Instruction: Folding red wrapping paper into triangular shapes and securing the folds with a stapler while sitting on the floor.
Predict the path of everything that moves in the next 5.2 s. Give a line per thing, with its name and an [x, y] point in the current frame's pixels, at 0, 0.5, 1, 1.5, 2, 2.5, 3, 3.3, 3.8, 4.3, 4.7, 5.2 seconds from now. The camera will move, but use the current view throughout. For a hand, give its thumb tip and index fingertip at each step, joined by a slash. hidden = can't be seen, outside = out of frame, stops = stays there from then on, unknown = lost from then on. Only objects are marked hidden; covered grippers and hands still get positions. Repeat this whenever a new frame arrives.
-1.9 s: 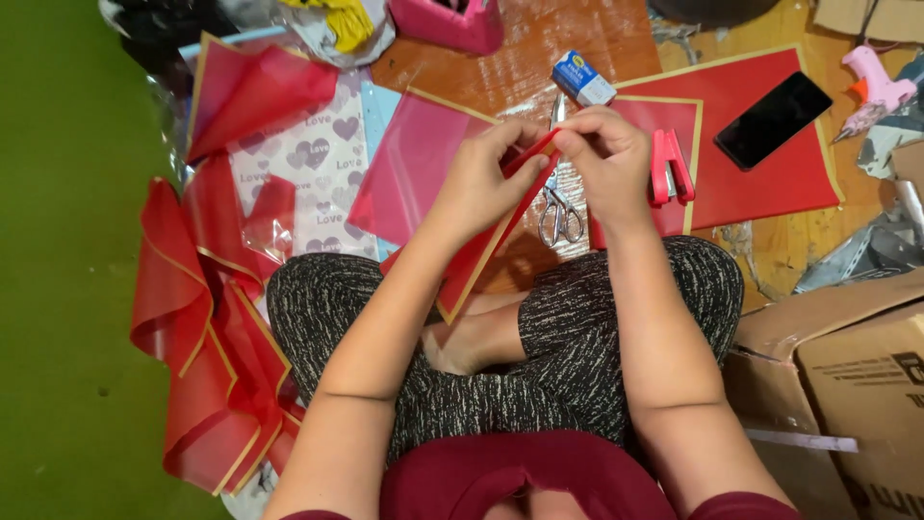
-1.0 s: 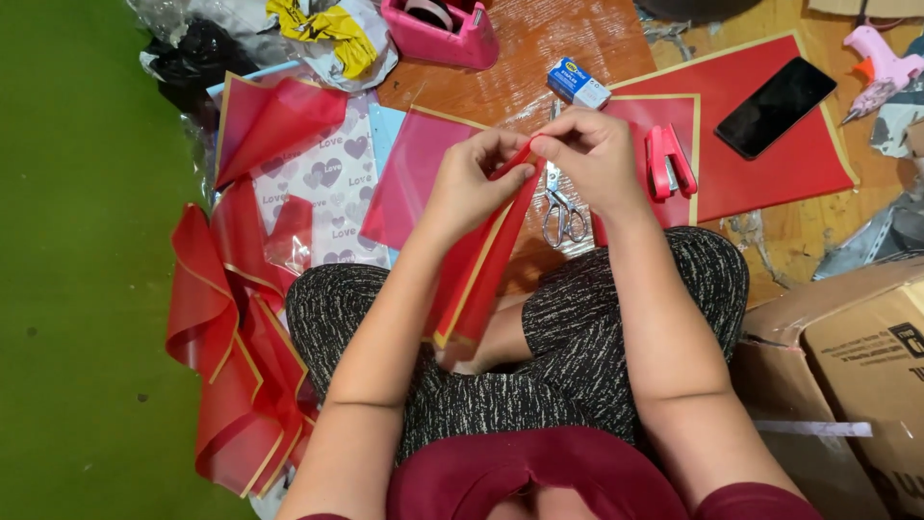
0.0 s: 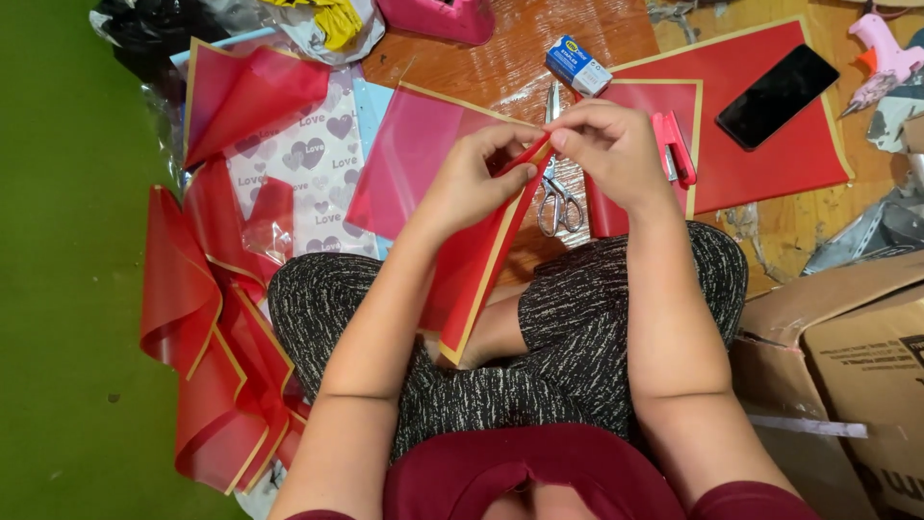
pink stapler: [674, 149] [674, 149] [674, 149] [674, 149] [674, 149] [662, 132] [651, 71] [590, 140] [593, 192] stops
left hand: [528, 175]/[542, 140] [533, 170]/[532, 141] [529, 173]/[531, 159] [530, 172]/[530, 153] [535, 173]/[535, 151] [525, 170]/[520, 139] [523, 168]/[528, 137] [522, 169]/[518, 116] [532, 174]/[542, 157] [530, 174]/[536, 154] [530, 172]/[529, 145] [542, 183]/[543, 174]
right hand: [556, 140]/[551, 129] [546, 145]/[551, 131] [547, 151]/[547, 145] [551, 142]/[545, 123] [548, 136]/[552, 130] [652, 158]/[689, 139] [669, 61]/[647, 53] [572, 167]/[623, 130] [571, 132]/[566, 122] [546, 138]/[549, 127] [539, 154]/[544, 145] [554, 165]/[562, 156]

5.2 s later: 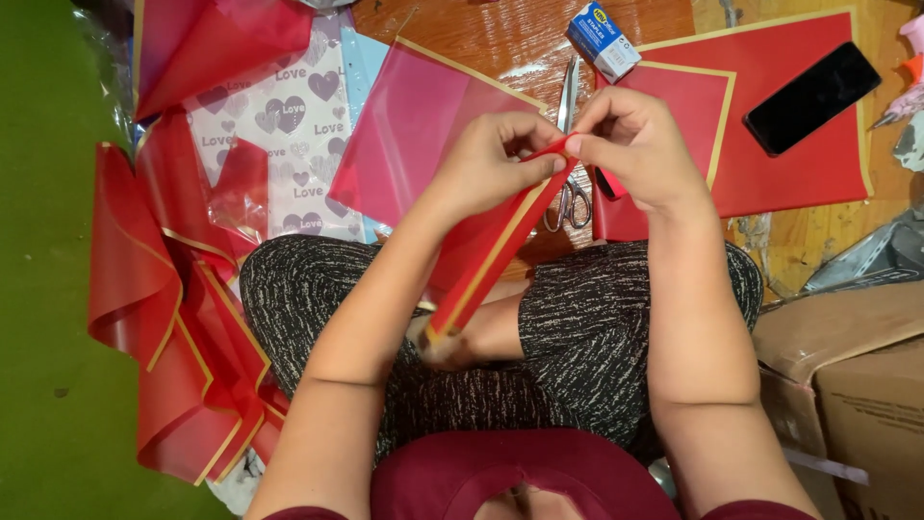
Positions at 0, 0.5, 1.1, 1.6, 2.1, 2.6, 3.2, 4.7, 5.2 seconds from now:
red wrapping paper sheet with gold border: [484, 248] [459, 220] [477, 251] [494, 270] [443, 292] [73, 299] [162, 344] stops
red wrapping paper sheet with gold border: [407, 127] [407, 127] [407, 127] [407, 127] [407, 127] [407, 127] [452, 152] [469, 133] [472, 133]
pink stapler: [608, 183] [594, 130] [646, 73] [658, 74] [648, 71] [669, 119] [664, 147] stops
left hand: [558, 164]/[559, 156] [529, 112]/[528, 97] [545, 141]/[535, 96] [564, 142]/[549, 102] [486, 148]/[477, 140] [95, 222]/[72, 210] [391, 189]/[369, 186] [442, 109]/[439, 81] [446, 110]/[436, 76]
right hand: [572, 146]/[582, 137] [580, 165]/[619, 131] [703, 40]/[640, 40] [680, 46]/[634, 43] [669, 39]/[635, 39] [648, 130]/[685, 126] [504, 162]/[506, 123] [500, 167]/[497, 173] [497, 171]/[504, 176]

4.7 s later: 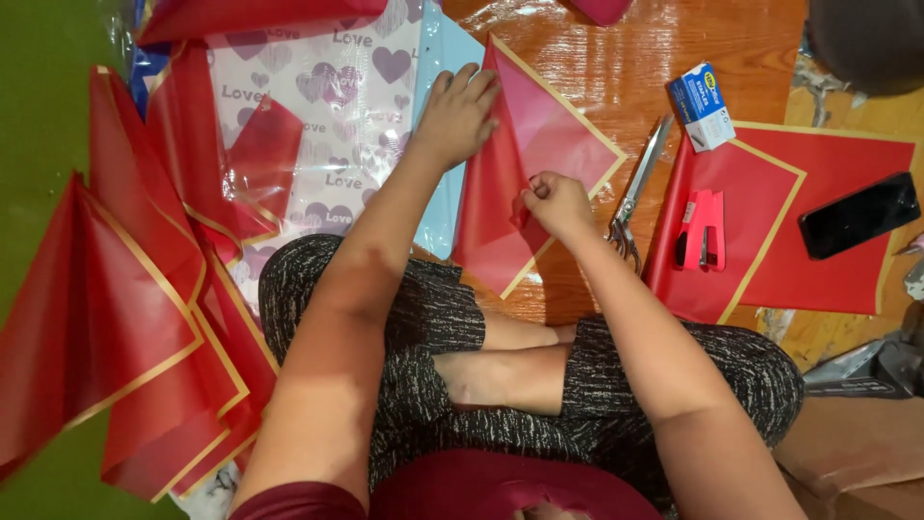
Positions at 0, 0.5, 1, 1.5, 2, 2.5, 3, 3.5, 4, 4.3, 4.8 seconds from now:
red wrapping paper sheet with gold border: [523, 162] [525, 162] [526, 165] [525, 166] [522, 166] [516, 171] [491, 177] [493, 173] [493, 175] [544, 197] [662, 456]
left hand: [489, 114]/[494, 81] [491, 114]/[490, 71] [491, 115]/[489, 71] [492, 118]/[487, 71] [491, 125]/[486, 80] [492, 125]/[486, 79] [477, 123]/[486, 76] [486, 98]/[475, 66] [493, 87]/[485, 75] [566, 102]/[560, 35] [711, 340]/[760, 276]
right hand: [531, 196]/[527, 201] [528, 199]/[533, 207] [528, 204]/[533, 210] [575, 158]/[610, 127] [574, 158]/[610, 133] [571, 144]/[569, 151] [494, 199]/[495, 210] [487, 209]/[503, 225] [489, 208]/[503, 220] [619, 149]/[615, 140] [802, 255]/[797, 235]

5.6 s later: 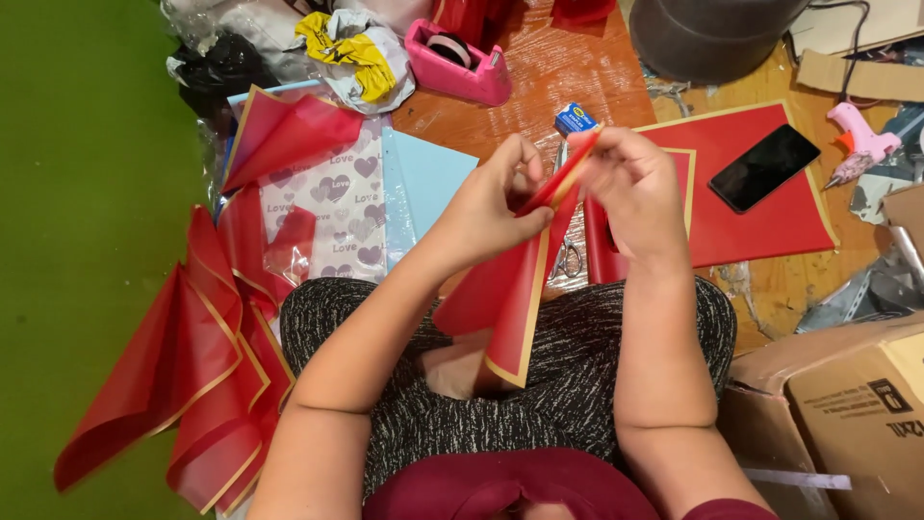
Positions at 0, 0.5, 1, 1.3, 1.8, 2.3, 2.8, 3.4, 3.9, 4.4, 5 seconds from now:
red wrapping paper sheet with gold border: [508, 282] [507, 273] [493, 271] [485, 275] [477, 270] [449, 276] [466, 260] [470, 266] [465, 263] [476, 264] [482, 268]
left hand: [546, 218]/[538, 180] [555, 205]/[543, 169] [545, 209]/[557, 187] [537, 208]/[552, 194] [532, 202]/[546, 190] [528, 212]/[536, 206] [535, 204]/[544, 188] [538, 204]/[555, 179] [536, 197]/[557, 171] [542, 194]/[550, 165] [539, 189]/[554, 160]
right hand: [582, 159]/[585, 146] [578, 151]/[585, 159] [572, 153]/[584, 158] [565, 155]/[571, 153] [550, 163]/[552, 155] [543, 196]/[557, 185] [558, 183]/[563, 180] [575, 152]/[592, 127] [557, 170]/[564, 157] [563, 168]/[571, 162] [562, 157]/[576, 142]

